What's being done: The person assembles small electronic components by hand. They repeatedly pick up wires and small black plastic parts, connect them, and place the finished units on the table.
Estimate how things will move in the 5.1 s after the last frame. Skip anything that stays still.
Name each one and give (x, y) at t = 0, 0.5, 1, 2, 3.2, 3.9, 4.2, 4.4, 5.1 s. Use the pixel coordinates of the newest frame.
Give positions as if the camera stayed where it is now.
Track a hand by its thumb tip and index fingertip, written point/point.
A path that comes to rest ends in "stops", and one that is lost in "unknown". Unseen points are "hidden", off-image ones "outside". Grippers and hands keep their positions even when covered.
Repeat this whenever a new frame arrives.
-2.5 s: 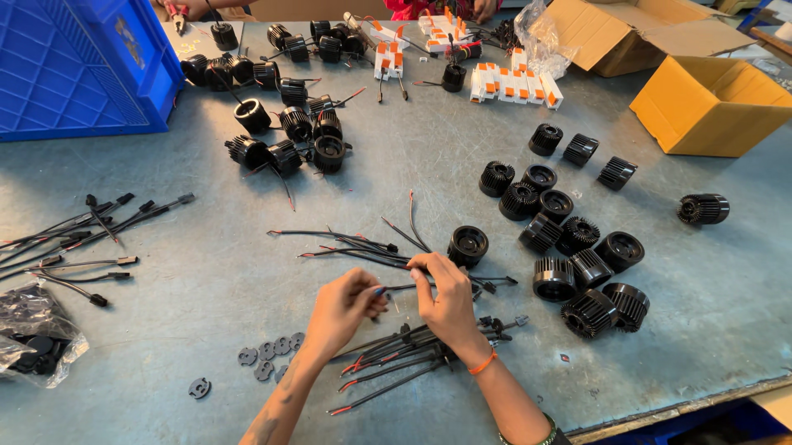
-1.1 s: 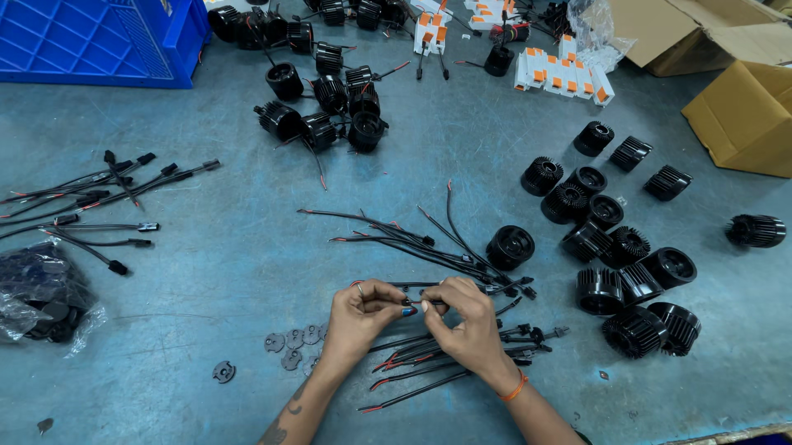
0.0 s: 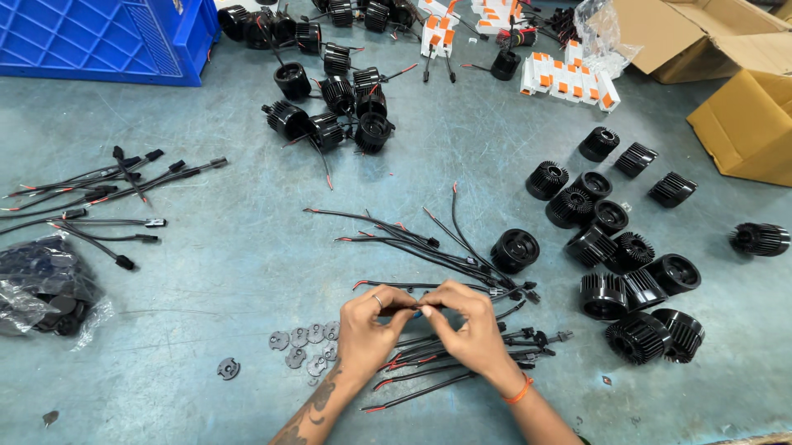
black cable with red wire tips: (427, 305) (427, 303) (427, 302) (425, 292) (425, 327) stops
black cable with red wire tips: (415, 286) (415, 286) (415, 286) hidden (422, 289) (424, 270) (422, 274) (422, 284) (430, 303)
small black grommet: (413, 307) (415, 303) (417, 302) (437, 296) hidden hidden hidden hidden hidden
left hand: (410, 311)/(409, 301) (404, 307)/(404, 299) (412, 313)/(410, 288) (385, 287)/(386, 291) (382, 315)/(384, 310) (374, 284)/(370, 264) (366, 274)/(369, 281) (376, 282)/(383, 280) (401, 305)/(406, 299)
right hand: (428, 311)/(423, 301) (429, 305)/(429, 296) (431, 304)/(430, 295) (435, 307)/(437, 292) (452, 295)/(451, 285) (456, 277)/(455, 273) (456, 278)/(455, 269) (439, 288)/(440, 267) (427, 307)/(426, 302)

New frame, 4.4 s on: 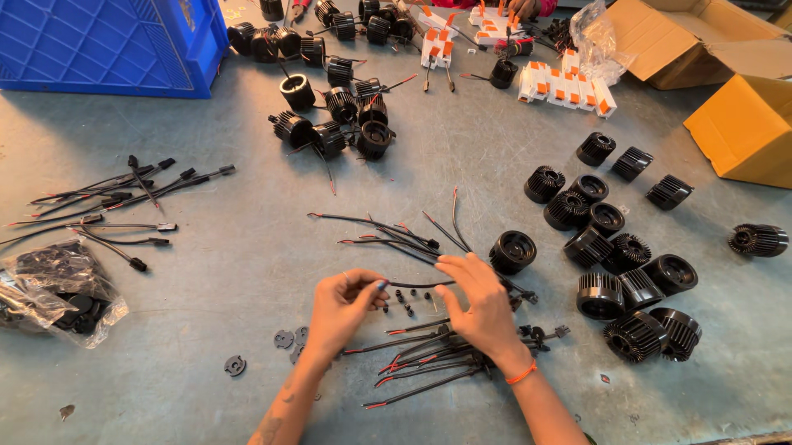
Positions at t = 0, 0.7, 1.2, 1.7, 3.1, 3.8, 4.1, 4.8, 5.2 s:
black cable with red wire tips: (423, 284) (432, 303) stops
small black grommet: hidden hidden hidden (407, 297) (420, 302) (418, 298) (424, 300) (426, 303) (430, 303)
left hand: (379, 283)/(386, 282) (403, 305)/(408, 299) (405, 319)/(417, 305) (409, 319)/(417, 310) (413, 308)/(411, 294) (410, 306)/(409, 292) (416, 311)/(414, 295) (407, 301)/(409, 307) (404, 299)/(407, 303)
right hand: (440, 288)/(441, 268) (428, 307)/(427, 302) (433, 302)/(434, 298) (432, 301)/(432, 298) (433, 305)/(435, 300) (435, 306)/(428, 292) (433, 306)/(428, 286) (424, 311)/(426, 299) (428, 310)/(428, 297)

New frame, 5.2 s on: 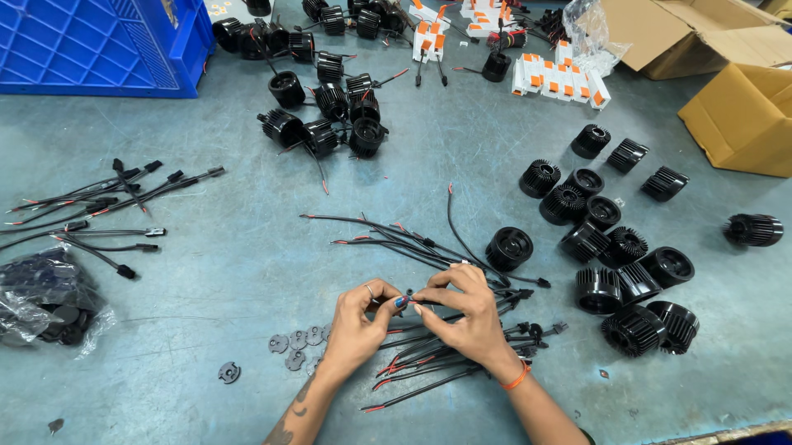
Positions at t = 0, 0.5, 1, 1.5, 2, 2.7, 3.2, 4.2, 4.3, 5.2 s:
black cable with red wire tips: (412, 326) (412, 326) (418, 301) (417, 316) (431, 312) (432, 302) (433, 293) (416, 295) (416, 292) (418, 306)
black cable with red wire tips: (426, 302) (419, 285) (424, 291) stops
small black grommet: hidden hidden hidden hidden hidden hidden hidden (425, 295) (426, 293) (404, 297)
small black grommet: (422, 302) (439, 286) hidden hidden hidden hidden hidden hidden hidden hidden
left hand: (396, 298)/(399, 302) (365, 282)/(366, 284) (368, 299)/(368, 293) (378, 323)/(378, 317) (376, 315)/(378, 312) (377, 303)/(376, 302) (373, 293)/(374, 294) (398, 304)/(400, 296) (394, 297)/(397, 290) (188, 298)/(200, 287)
right hand: (420, 309)/(420, 296) (438, 295)/(439, 282) (452, 301)/(454, 295) (440, 300)/(439, 290) (507, 253)/(493, 243) (508, 253)/(497, 245) (476, 290)/(471, 278) (431, 296)/(435, 291) (434, 292)/(436, 286) (571, 285)/(569, 277)

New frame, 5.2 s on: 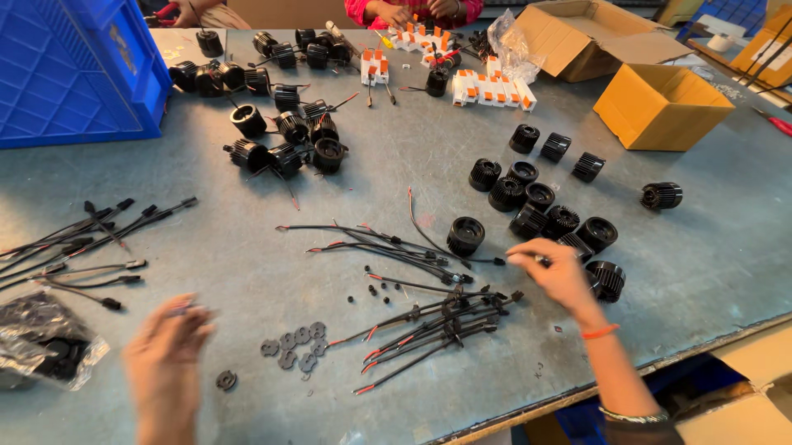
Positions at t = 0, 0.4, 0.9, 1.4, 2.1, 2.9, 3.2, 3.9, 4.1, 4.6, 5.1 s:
black cable with red wire tips: (385, 283) (387, 285) (376, 301) (391, 284) (375, 288) (388, 284) (389, 297) (392, 290) (388, 283) (376, 282) (384, 277)
gray plastic disc: hidden hidden hidden hidden (312, 335) (372, 293) (368, 297) (374, 290) (372, 289) (361, 286) (368, 285)
small black grommet: (375, 287) (369, 291) (367, 302) hidden hidden hidden hidden hidden hidden hidden hidden
left hand: (176, 310)/(186, 300) (308, 287)/(317, 310) (331, 291)/(325, 322) (274, 297)/(280, 309) (314, 340)/(308, 324) (357, 289)/(367, 305) (354, 290)/(352, 311) (366, 300)/(366, 284) (365, 296)/(361, 289) (357, 291)/(354, 291) (360, 294)/(362, 288)
right hand: (513, 256)/(512, 250) (425, 276)/(417, 275) (407, 286)/(400, 276) (387, 284)/(378, 275) (384, 294)/(370, 283) (387, 289)/(376, 275) (383, 294)/(375, 283) (384, 286)/(379, 279) (381, 284)/(374, 265) (384, 285)/(368, 259) (384, 280)/(382, 274)

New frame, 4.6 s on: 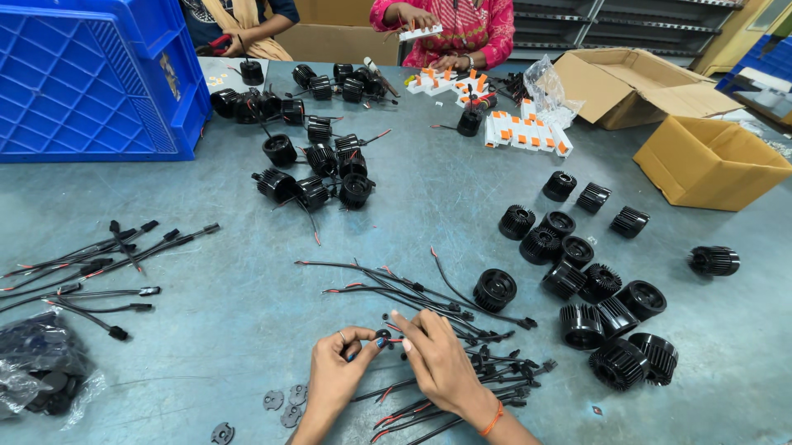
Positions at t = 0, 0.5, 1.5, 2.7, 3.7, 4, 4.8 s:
gray plastic disc: (382, 337) (390, 337) (394, 349) (398, 342) stops
left hand: (377, 343)/(374, 342) (381, 347)/(383, 339) (391, 357)/(388, 352) (390, 354)/(388, 351) (396, 354)/(396, 332) (397, 360)/(396, 334) (393, 350)/(399, 334)
right hand: (409, 345)/(394, 314) (409, 339)/(408, 332) (404, 351)/(404, 344) (406, 343)/(406, 322) (408, 342)/(409, 335) (409, 344)/(406, 338) (410, 344)/(402, 336)

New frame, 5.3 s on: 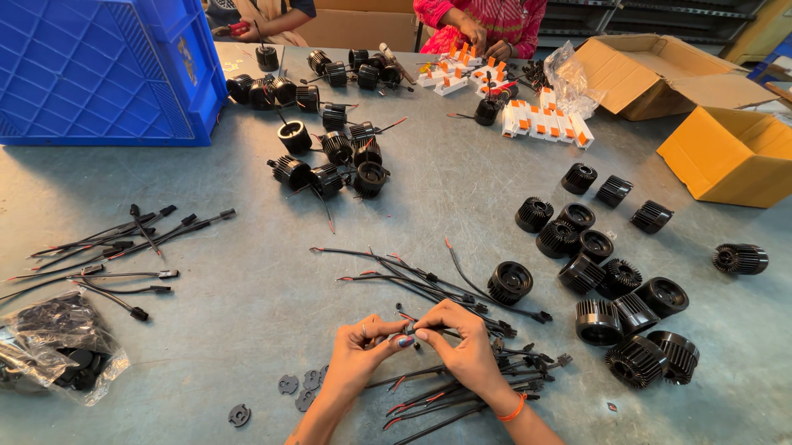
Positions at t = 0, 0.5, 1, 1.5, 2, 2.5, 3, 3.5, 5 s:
black cable with red wire tips: (421, 329) (420, 330) (419, 331) (412, 328) (392, 307) (403, 314) (415, 314) (409, 341) (419, 328)
gray plastic disc: (410, 329) (409, 331) (408, 329) (418, 330) (448, 312) (456, 320) (446, 313) hidden hidden
left hand: (406, 341)/(407, 326) (407, 340)/(410, 324) (396, 328)/(396, 338) (374, 313)/(376, 324) (312, 290)/(321, 306) (333, 301)/(336, 313) (351, 306)/(350, 318) (392, 339)/(393, 345) (396, 339)/(401, 328)
right hand: (420, 333)/(419, 328) (416, 336)/(415, 331) (411, 344)/(407, 315) (414, 340)/(419, 322) (439, 318)/(447, 298) (436, 324)/(445, 291) (469, 297)/(465, 286) (402, 350)/(396, 328) (420, 332)/(415, 325)

